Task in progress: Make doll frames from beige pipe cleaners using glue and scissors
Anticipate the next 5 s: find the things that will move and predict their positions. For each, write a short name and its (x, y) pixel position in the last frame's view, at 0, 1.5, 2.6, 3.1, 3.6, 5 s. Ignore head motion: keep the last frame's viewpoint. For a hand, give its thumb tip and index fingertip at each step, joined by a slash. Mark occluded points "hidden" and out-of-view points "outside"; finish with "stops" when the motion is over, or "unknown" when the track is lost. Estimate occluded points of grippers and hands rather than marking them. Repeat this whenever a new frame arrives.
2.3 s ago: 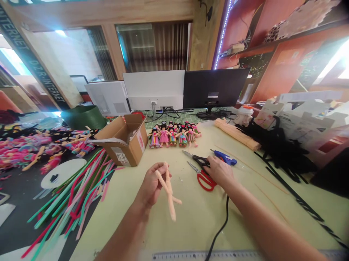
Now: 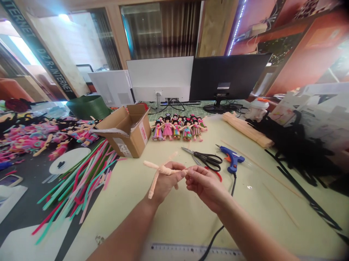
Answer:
beige pipe cleaner doll frame: (165, 171) (168, 172) (154, 161) (152, 160) (159, 161) (161, 164)
blue hot glue gun: (232, 157) (232, 157) hidden (225, 146) (209, 171) (207, 174)
left hand: (186, 172)/(185, 169) (187, 171)/(185, 173) (171, 159)/(174, 160) (168, 157)/(173, 160) (172, 160)/(176, 163) (174, 162)/(177, 164)
right hand: (189, 171)/(189, 174) (187, 173)/(191, 181) unknown

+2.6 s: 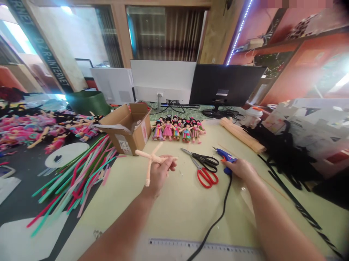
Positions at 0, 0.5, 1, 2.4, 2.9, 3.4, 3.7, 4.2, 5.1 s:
beige pipe cleaner doll frame: (156, 159) (154, 158) (160, 159) stops
blue hot glue gun: hidden (223, 148) (208, 170) (206, 172) (206, 172) (206, 172) (206, 172) (207, 172) (209, 169)
left hand: (172, 158)/(175, 159) (169, 156)/(174, 158) (173, 158)/(176, 161) (175, 161)/(176, 163) (175, 161)/(177, 163) (175, 161)/(177, 163) (176, 161)/(177, 164) (175, 161)/(177, 163) (177, 162)/(179, 166)

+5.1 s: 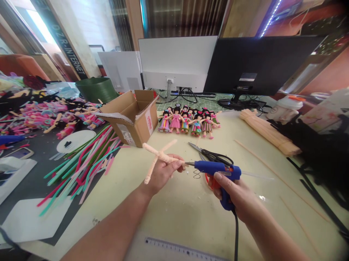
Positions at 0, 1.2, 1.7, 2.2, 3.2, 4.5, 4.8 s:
beige pipe cleaner doll frame: (164, 157) (161, 154) (160, 153) (158, 151) (158, 152) (165, 155) (165, 156)
red-handled scissors: (209, 178) (209, 178) (209, 178) (208, 175) (206, 183) (202, 174) (203, 175)
blue hot glue gun: (222, 174) (260, 163) stops
left hand: (182, 161)/(185, 165) (178, 158)/(181, 161) (177, 158)/(177, 160) (176, 156)/(176, 159) (175, 156)/(175, 157) (182, 163)/(182, 164) (182, 163)/(183, 164)
right hand: (213, 172)/(212, 184) (250, 163)/(256, 173) (215, 169)/(214, 172) (204, 176)/(211, 175) (203, 170)/(201, 170) (201, 173)/(194, 171) (201, 173)/(195, 170)

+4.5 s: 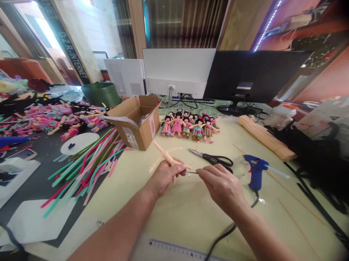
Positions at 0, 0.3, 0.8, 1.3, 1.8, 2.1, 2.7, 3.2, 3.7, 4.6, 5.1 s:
red-handled scissors: (205, 176) (206, 177) (205, 180) (205, 184) (204, 187) (204, 189) (204, 188) (203, 187) (203, 190) (210, 198) (210, 199)
left hand: (185, 166)/(185, 167) (185, 165)/(185, 167) (188, 166)/(186, 168) (188, 166)/(187, 167) (188, 166)/(189, 169) (189, 167)/(191, 172) (188, 167)/(189, 168) (186, 165)/(185, 164) (186, 167)/(187, 168) stops
right hand: (204, 175)/(196, 173) (203, 175)/(197, 173) (201, 176)/(196, 175) (201, 178)/(196, 178) (200, 180)/(197, 183) (200, 181)/(200, 187) (200, 181)/(199, 186) (198, 180)/(196, 182) (198, 182)/(201, 190) (199, 179)/(195, 186) (198, 181)/(194, 188)

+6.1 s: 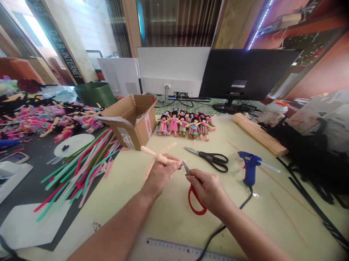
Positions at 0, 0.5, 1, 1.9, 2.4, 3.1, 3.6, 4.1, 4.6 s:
beige pipe cleaner doll frame: (162, 159) (161, 158) (164, 161) (161, 158) (163, 161) (163, 157) (171, 163) (170, 162) (171, 165)
red-handled scissors: (194, 188) (207, 191) (195, 188) (204, 191) (215, 190) (214, 188) (232, 192) stops
left hand: (180, 162)/(180, 163) (180, 160)/(179, 161) (182, 163)/(181, 164) (180, 160)/(180, 163) (182, 162)/(180, 162) (179, 161)/(181, 162) (190, 171)/(191, 175) (189, 168)/(188, 172) (191, 171)/(192, 173)
right hand: (189, 176)/(192, 185) (196, 169)/(188, 179) (190, 176)/(191, 183) (194, 169)/(186, 178) (200, 165)/(190, 176) (208, 168)/(207, 168) (190, 175)/(192, 176) (191, 173)/(191, 162) (200, 163)/(193, 170)

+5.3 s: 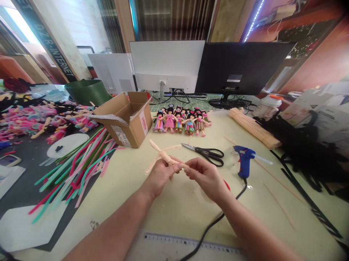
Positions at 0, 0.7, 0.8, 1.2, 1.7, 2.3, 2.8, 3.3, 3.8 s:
left hand: (183, 164)/(183, 167) (181, 162)/(181, 164) (180, 160)/(180, 163) (179, 160)/(180, 163) (181, 162)/(181, 165) (180, 160)/(179, 162) (179, 160)/(182, 162) (179, 161)/(183, 161) (176, 158)/(178, 160)
right hand: (186, 167)/(186, 169) (189, 168)/(189, 167) (186, 171)/(188, 157) (193, 166)/(190, 167) (193, 169)/(191, 171) (187, 171)/(187, 162) (189, 169)/(192, 175) (185, 172)/(185, 175) (185, 168)/(182, 176)

